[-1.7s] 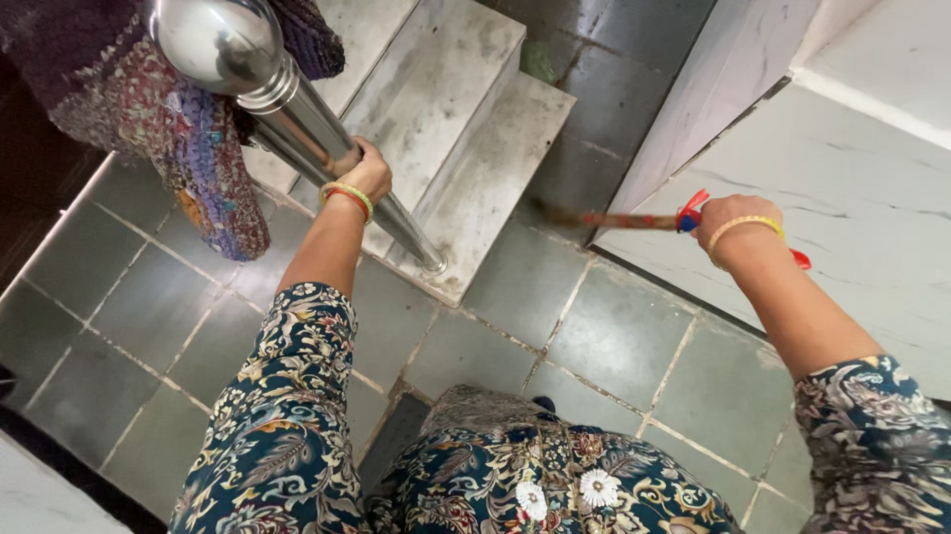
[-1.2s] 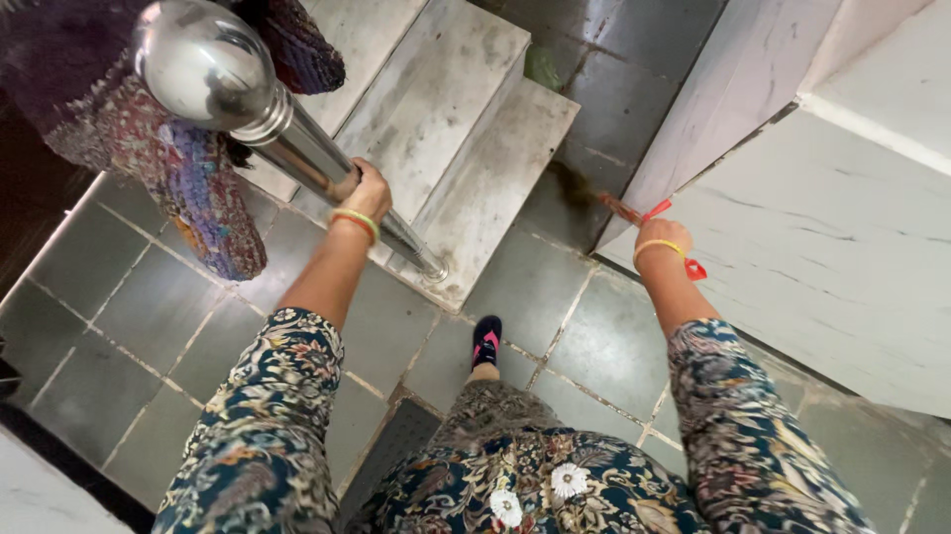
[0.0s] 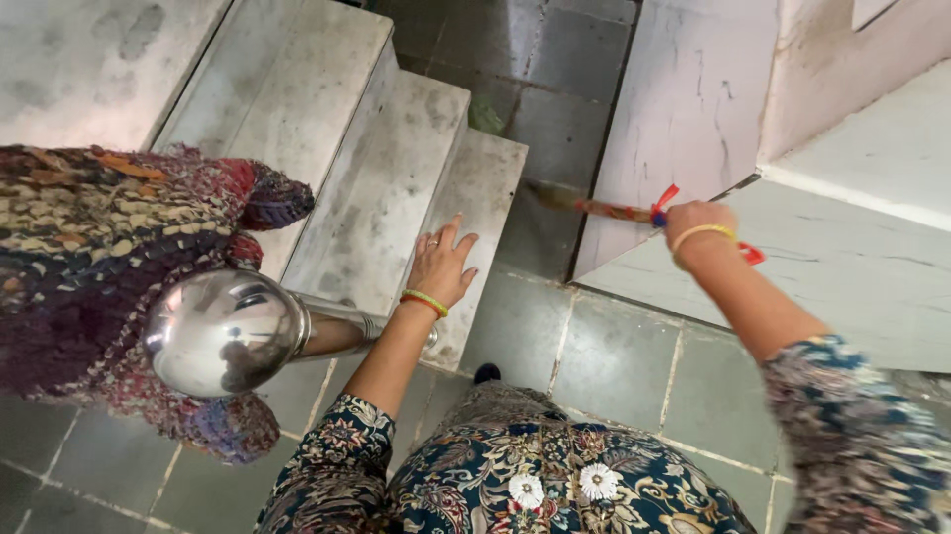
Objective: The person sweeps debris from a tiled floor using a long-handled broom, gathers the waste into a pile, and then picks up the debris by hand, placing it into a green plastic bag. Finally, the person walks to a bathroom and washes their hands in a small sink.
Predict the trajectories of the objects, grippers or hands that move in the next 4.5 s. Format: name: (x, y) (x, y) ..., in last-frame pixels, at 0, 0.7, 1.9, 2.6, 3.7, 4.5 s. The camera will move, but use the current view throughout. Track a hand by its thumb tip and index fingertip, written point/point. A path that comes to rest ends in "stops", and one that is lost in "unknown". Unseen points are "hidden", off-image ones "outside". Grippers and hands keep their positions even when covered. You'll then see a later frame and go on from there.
grass broom with red ribbon and blue handle: (606, 211) (599, 215) (573, 152) (603, 202) (580, 178) (526, 178)
left hand: (475, 272)/(475, 237) (459, 294)/(458, 266) (449, 309)/(445, 281) (607, 278)/(591, 265) (511, 218)/(504, 215) (491, 199)/(487, 202)
right hand: (680, 222)/(682, 227) (655, 224)/(655, 227) (646, 164)/(662, 159) (682, 197)/(705, 186) (720, 181)/(726, 170) (716, 152)/(728, 163)

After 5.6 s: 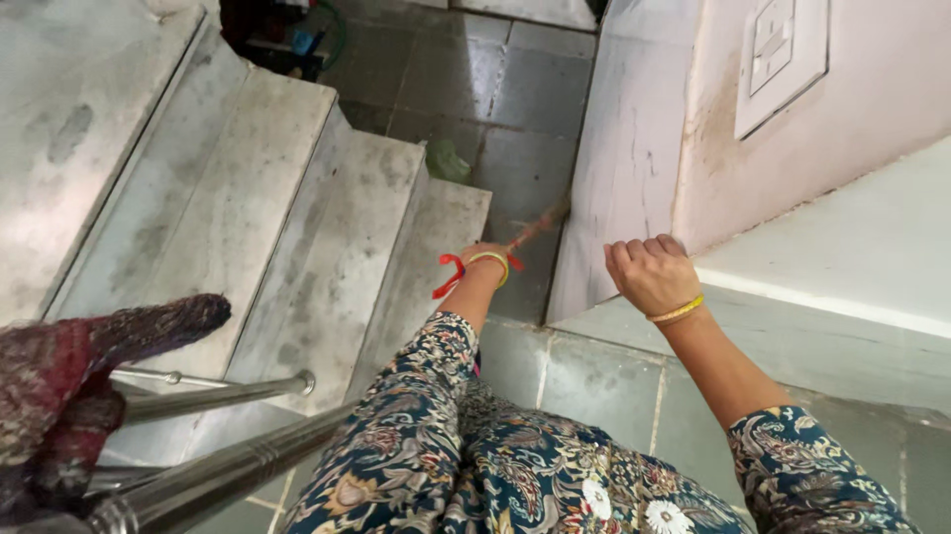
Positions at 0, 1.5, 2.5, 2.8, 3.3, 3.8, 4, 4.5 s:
grass broom with red ribbon and blue handle: (526, 236) (533, 103) (563, 79) (520, 54) outside outside outside outside
left hand: (513, 249)/(501, 258) (531, 159)/(530, 154) (434, 117)/(436, 125) (425, 88)/(428, 99) outside/(455, 13) outside outside outside
right hand: (608, 248)/(631, 264) (525, 141)/(517, 153) (568, 97)/(584, 106) (569, 62)/(579, 60) outside outside outside outside

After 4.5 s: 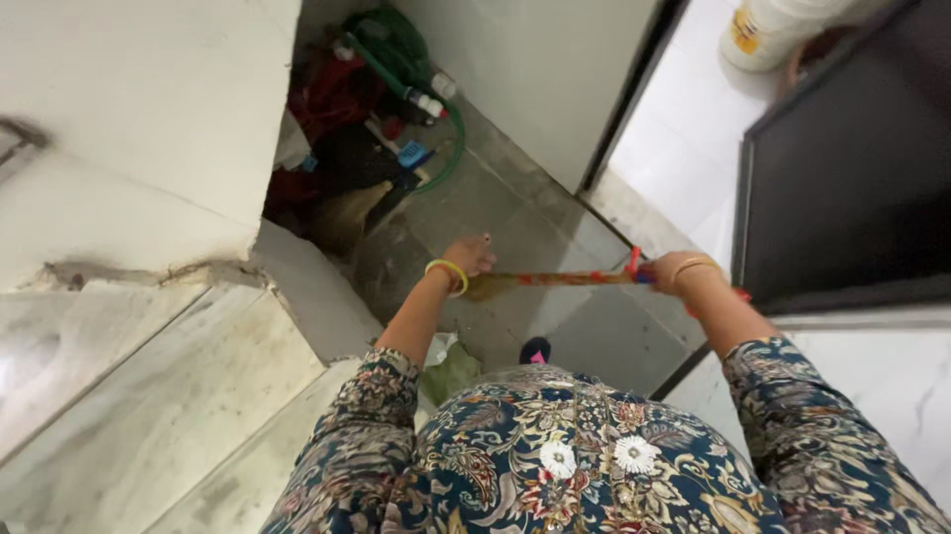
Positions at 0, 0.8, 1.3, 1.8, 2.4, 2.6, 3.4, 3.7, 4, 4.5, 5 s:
grass broom with red ribbon and blue handle: (562, 279) (501, 204) (483, 347) (537, 520) (571, 449) (575, 460) (543, 373) (567, 371) (565, 376) (503, 307) (511, 299)
left hand: (486, 241)/(490, 242) (460, 279)/(469, 288) (550, 481)/(536, 515) outside outside outside outside outside outside (621, 512)/outside (594, 445)/(564, 475)
right hand: (656, 288)/(642, 273) (558, 160)/(556, 148) (479, 244)/(455, 228) (573, 473)/(560, 459) (607, 436)/(612, 433) (616, 433)/(619, 422) (565, 333)/(571, 325) (586, 305)/(578, 287) (575, 303)/(564, 299) (524, 240)/(517, 225) (531, 225)/(521, 225)

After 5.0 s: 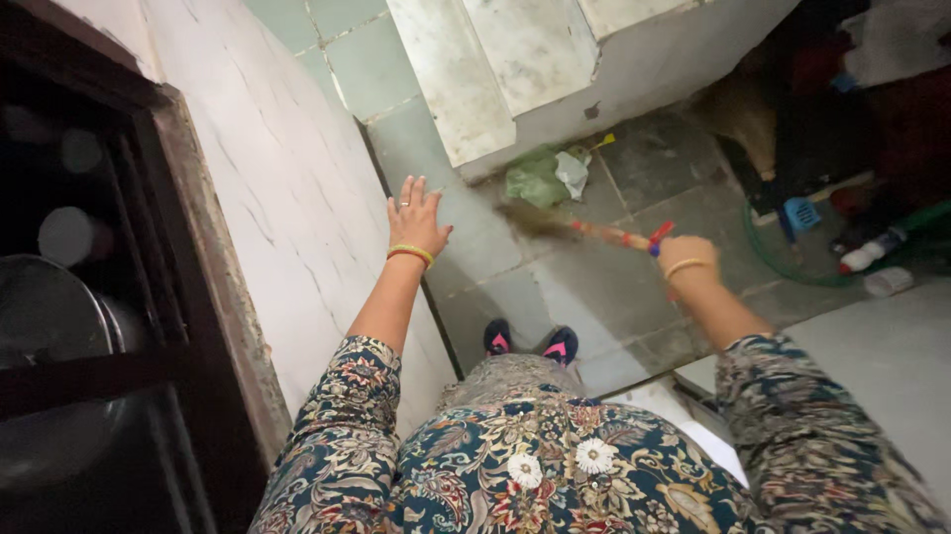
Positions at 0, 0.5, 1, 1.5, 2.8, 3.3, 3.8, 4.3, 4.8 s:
grass broom with red ribbon and blue handle: (594, 231) (662, 232) (667, 166) (564, 168) (540, 222) stops
green plastic bag: (533, 181) (533, 181) (533, 181) (533, 181) (533, 181) (524, 179) (552, 160) (568, 157) (553, 165)
small white crumpled wad: hidden hidden hidden hidden (587, 169) (596, 147) (598, 134) (621, 110) hidden
left hand: (450, 230)/(437, 194) (485, 222)/(473, 183) (505, 212)/(499, 172) (535, 175)/(528, 156) (569, 186)/(568, 172) (572, 186)/(573, 177) (567, 149)/(560, 137) (553, 129)/(551, 123) (547, 146)/(541, 126)
right hand: (671, 269)/(673, 261) (756, 242)/(771, 235) (777, 177)/(779, 158) (657, 175)/(657, 165) (594, 173)/(595, 160) (613, 141)/(609, 139) (617, 132)/(611, 128) (631, 104)/(629, 101) (621, 61)/(628, 42)

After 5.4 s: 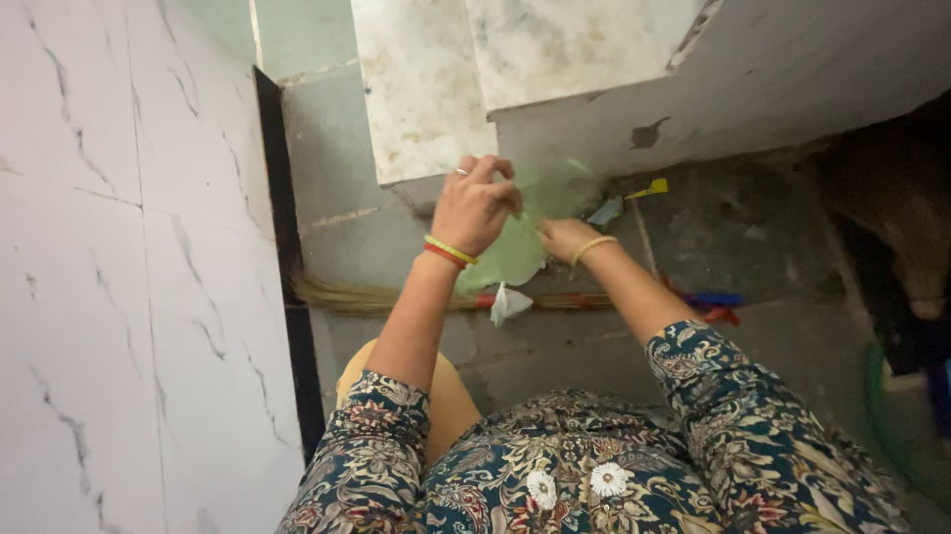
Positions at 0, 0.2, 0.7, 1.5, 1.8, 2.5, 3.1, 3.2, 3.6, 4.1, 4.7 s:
green plastic bag: (520, 230) (506, 198) (478, 209) (441, 210) (492, 202) (448, 212) (449, 212) (458, 209) (465, 226) (484, 233) (474, 240)
large crumpled white paper: (507, 301) (507, 301) (502, 263) (484, 177) (475, 228) hidden hidden hidden hidden hidden hidden
bunch of litter with red and white wrapper: hidden hidden hidden (528, 244) (528, 244) (528, 244) (532, 249) (538, 252) (569, 227) (584, 149) (503, 201)
left hand: (505, 207)/(512, 210) (453, 196)/(463, 191) (424, 196)/(425, 198) (480, 229)/(465, 177) (463, 214)/(455, 160) (414, 206)/(426, 162) (420, 201)/(424, 160) (425, 200)/(430, 159) (432, 215)/(434, 164) (474, 235)/(472, 185) (466, 223)/(453, 180)
right hand: (535, 231)/(539, 220) (516, 224)/(536, 172) (507, 310)/(488, 288) (519, 187)/(511, 178) (481, 238)/(482, 222) (576, 228)/(590, 181) (548, 246)/(548, 222) (554, 246)/(551, 228) (572, 229)/(578, 213) (577, 156)/(582, 146) (496, 213)/(503, 202)

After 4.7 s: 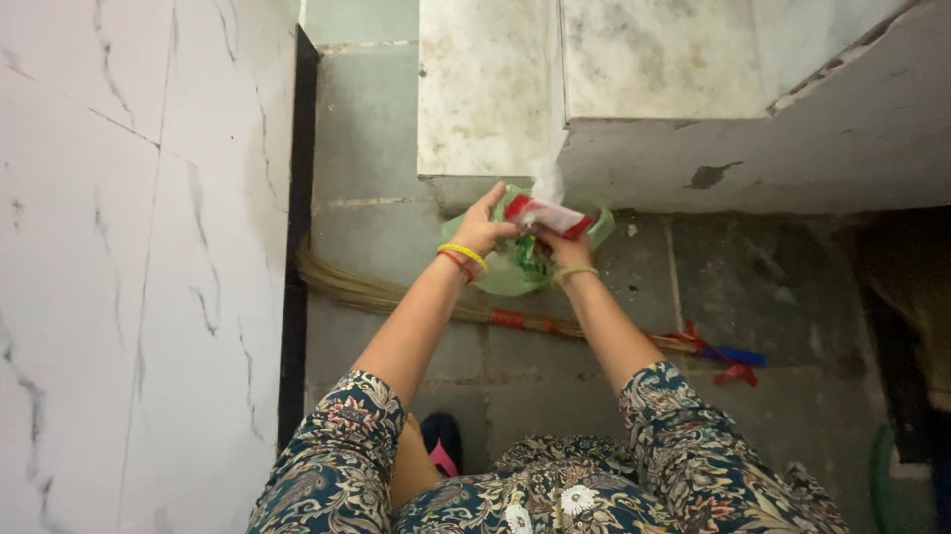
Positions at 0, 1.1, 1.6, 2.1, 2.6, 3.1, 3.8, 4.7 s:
green plastic bag: (517, 252) (466, 228) (479, 236) (444, 214) stops
pile of small debris: hidden (579, 265) (590, 275) (580, 254) (580, 254) (570, 259) (582, 229) (607, 164)
left hand: (516, 232)/(506, 184) (449, 176)/(440, 158) (492, 196)/(486, 161) (507, 157)/(501, 149) (508, 153)/(503, 158) (514, 160)/(515, 164) (510, 159)/(509, 165) (514, 155)/(507, 160)
right hand: (538, 227)/(546, 217) (548, 270)/(543, 248) (597, 290)/(603, 276) (603, 274)/(615, 273) (608, 242)/(617, 247) (570, 245)/(578, 221) (567, 257)/(576, 229) (545, 258)/(524, 224)

